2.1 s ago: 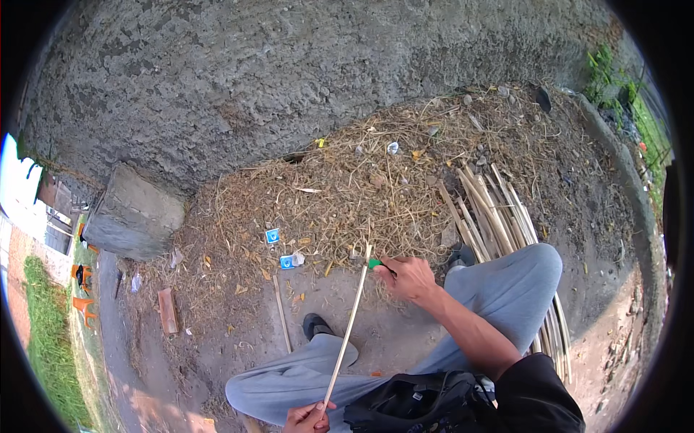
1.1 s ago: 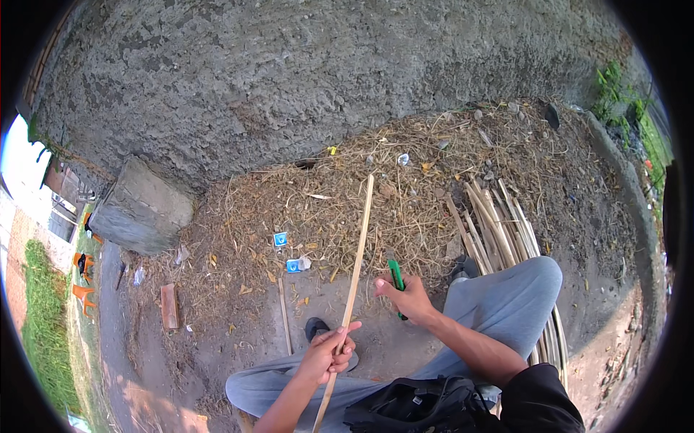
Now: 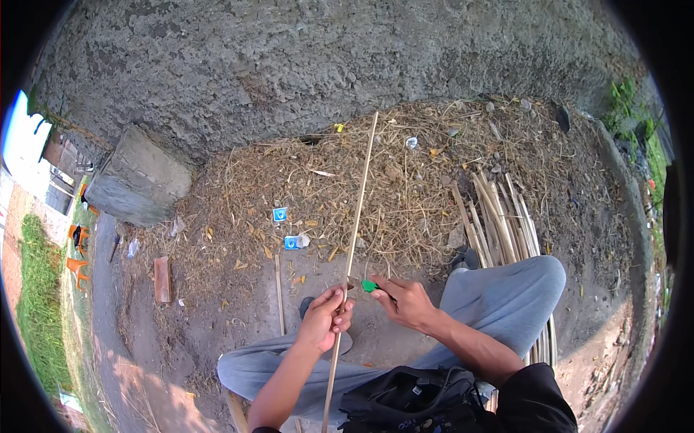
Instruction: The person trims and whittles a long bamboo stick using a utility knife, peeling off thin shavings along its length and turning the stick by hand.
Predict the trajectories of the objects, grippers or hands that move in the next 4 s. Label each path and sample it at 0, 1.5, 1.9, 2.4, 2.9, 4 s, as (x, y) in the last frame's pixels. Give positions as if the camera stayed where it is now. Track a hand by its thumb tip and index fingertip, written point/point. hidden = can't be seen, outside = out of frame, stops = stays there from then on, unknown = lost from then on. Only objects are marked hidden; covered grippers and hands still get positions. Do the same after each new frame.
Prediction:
long bamboo stick: (348, 276) (359, 266) (362, 267) (371, 269) (366, 282) (363, 274)
green utility knife: (378, 290) (375, 296) (378, 295) (388, 271) (395, 271) (380, 289)
left hand: (340, 292)/(350, 294) (349, 297)/(358, 307) (351, 298)/(363, 305) (358, 308)/(370, 316) (352, 312)/(364, 318) (351, 309)/(363, 316)
right hand: (375, 294)/(373, 278) (370, 303)/(376, 290) (373, 299)/(378, 285) (390, 272)/(396, 261) (393, 271)/(396, 259) (374, 295)/(380, 283)

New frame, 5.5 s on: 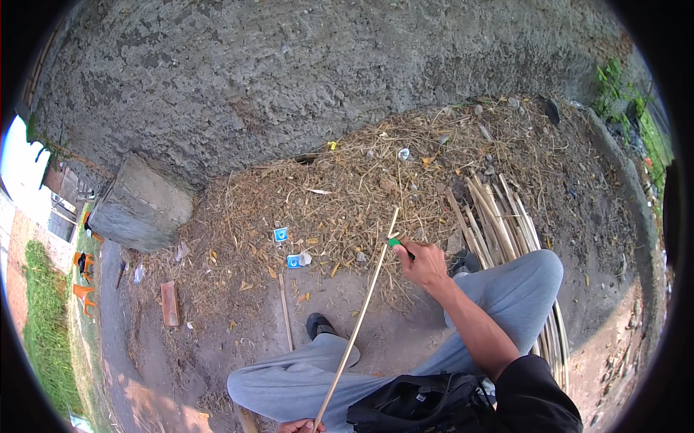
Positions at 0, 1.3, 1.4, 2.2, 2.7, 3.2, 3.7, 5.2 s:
long bamboo stick: (349, 349) (302, 358) (295, 351) (284, 296) (432, 114) (468, 173) (457, 179) (368, 224)
green utility knife: (402, 248) hidden hidden (401, 272) (419, 259) (433, 247) (429, 246) (394, 290)
left hand: (311, 422)/(321, 430) (280, 426)/(289, 427) (276, 421)/(284, 421) (253, 318)/(252, 306) (358, 290)/(336, 261) (371, 304)/(365, 294) (353, 304)/(337, 285) (358, 330)/(370, 329)
right hand: (398, 249)/(401, 244) (402, 263)/(408, 276) (401, 264)/(406, 279) (400, 273)/(393, 249) (396, 254)/(395, 250) (410, 248)/(410, 244) (406, 253)/(406, 248) (387, 294)/(383, 278)

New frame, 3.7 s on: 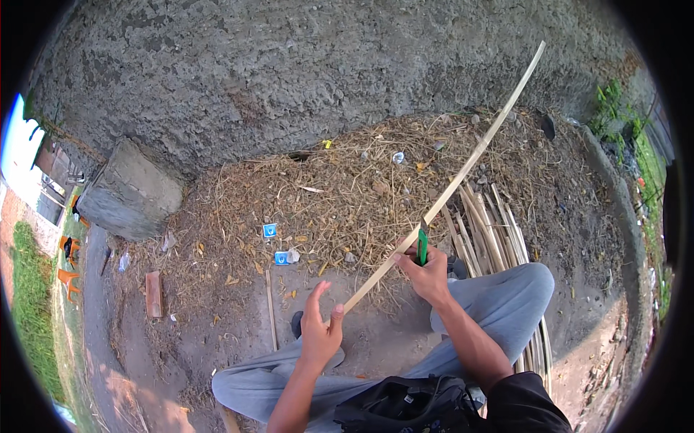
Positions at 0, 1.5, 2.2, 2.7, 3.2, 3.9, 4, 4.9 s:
long bamboo stick: (453, 186) (363, 225) (364, 231) (363, 230) (361, 232) (347, 230) hidden hidden
green utility knife: (422, 250) (386, 292) (384, 325) (375, 327) (377, 300) (363, 293) (371, 275) (366, 231)
left hand: (344, 304)/(328, 285) (348, 331)/(360, 330) (350, 332)/(362, 337) (346, 331)/(358, 338) (347, 330)/(357, 336) (332, 327)/(343, 336) unknown
right hand: (398, 256)/(399, 251) (378, 296)/(375, 280) (382, 330)/(380, 317) (372, 335)/(375, 320) (373, 305)/(378, 292) (357, 297)/(363, 285) (364, 282)/(371, 271) (360, 235)/(364, 226)

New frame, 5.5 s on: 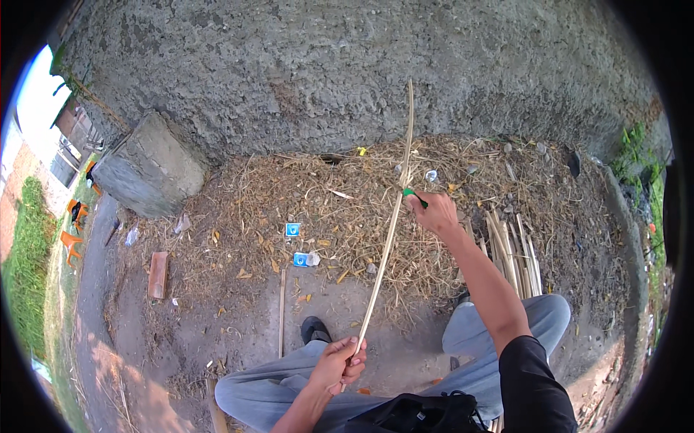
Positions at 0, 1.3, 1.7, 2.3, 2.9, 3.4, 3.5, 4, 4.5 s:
long bamboo stick: (391, 229) (382, 230) (381, 278) (430, 295) (382, 283) (416, 287) (416, 288) (395, 282) (379, 288)
green utility knife: (415, 196) (407, 188) (406, 259) (479, 206) (459, 250) (446, 267) (446, 267) (423, 276) (442, 278)
left hand: (353, 338)/(361, 348) (372, 251)/(383, 266) (352, 343)/(360, 357) (347, 383)/(354, 401) (327, 375)/(336, 392) (336, 387)/(350, 402) (343, 388)/(356, 398) (336, 384)/(327, 370) (319, 392)/(322, 402)
right hand: (409, 200)/(412, 195) (404, 189)/(409, 188) (402, 263)/(409, 251) (475, 207)/(476, 217) (446, 240)/(439, 258) (425, 268)/(425, 274) (422, 268)/(425, 271) (403, 286)/(405, 283) (426, 274)/(420, 277)

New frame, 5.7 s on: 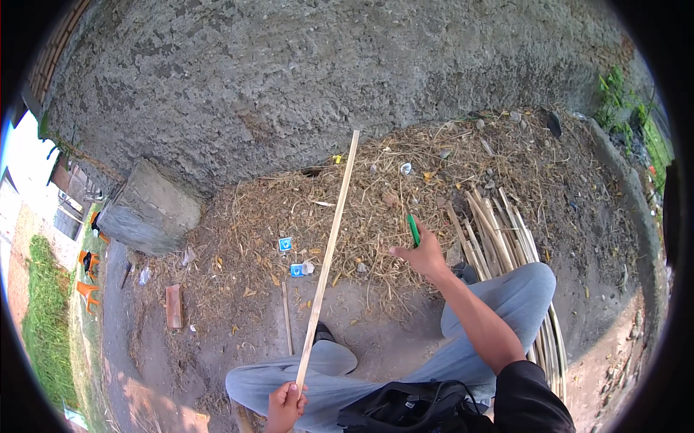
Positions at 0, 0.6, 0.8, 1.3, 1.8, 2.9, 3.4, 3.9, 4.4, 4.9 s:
long bamboo stick: (325, 271) (385, 266) (382, 267) (361, 271) (359, 278) (382, 300) (365, 274) (362, 280) (372, 302) (357, 335)
green utility knife: (415, 235) (402, 264) (396, 272) (384, 289) (375, 303) (411, 254) (374, 312) (374, 308) (401, 260) (404, 253)
left hand: (293, 384)/(302, 395) (337, 359)/(347, 365) (346, 334)/(348, 323) (351, 314)/(360, 318) (351, 318)/(360, 322) (363, 343)/(370, 353) (348, 328)/(357, 337) (349, 329)/(357, 338) (345, 362)/(353, 372) (319, 400)/(324, 412)
right hand: (401, 239)/(407, 231) (378, 271)/(379, 275) (372, 278)/(373, 282) (383, 297)/(382, 277) (373, 310)/(374, 295) (407, 255)/(412, 249) (373, 316)/(373, 304) (372, 314)/(373, 302) (399, 261)/(404, 254) (401, 251)/(403, 250)

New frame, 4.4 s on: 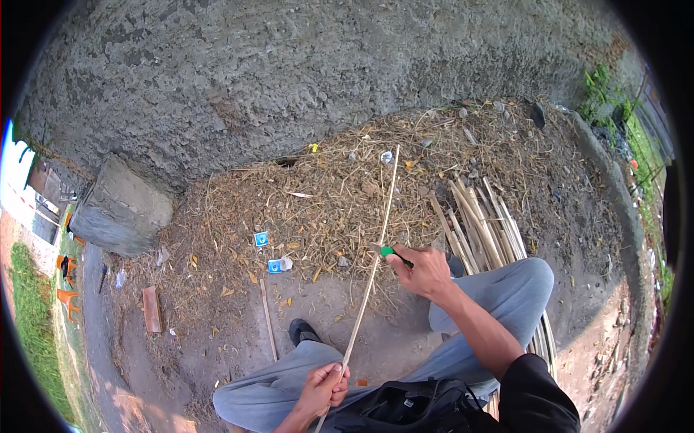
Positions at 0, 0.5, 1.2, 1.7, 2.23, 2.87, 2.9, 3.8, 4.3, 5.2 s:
long bamboo stick: (364, 301) (349, 335) (331, 302) (332, 284) (345, 281) (347, 286) (346, 286) (360, 285) (341, 288) (364, 294)
green utility knife: (396, 255) (397, 246) (368, 300) (369, 301) (364, 313) (366, 308) (365, 308) (401, 282) (367, 312) (383, 279)
left hand: (339, 366)/(348, 376) (315, 407)/(320, 419) (320, 336)/(336, 333) (327, 319)/(342, 324) (337, 318)/(348, 326) (339, 319)/(348, 329) (339, 319)/(348, 329) (345, 336)/(355, 345) (335, 328)/(347, 334) (351, 343)/(360, 354)
right hand: (393, 256)/(398, 249) (394, 245)/(395, 244) (367, 306)/(363, 292) (364, 310)/(364, 295) (362, 320)/(364, 307) (362, 316)/(368, 304) (361, 315)/(368, 303) (395, 268)/(385, 285) (365, 318)/(367, 305) (374, 287)/(383, 277)

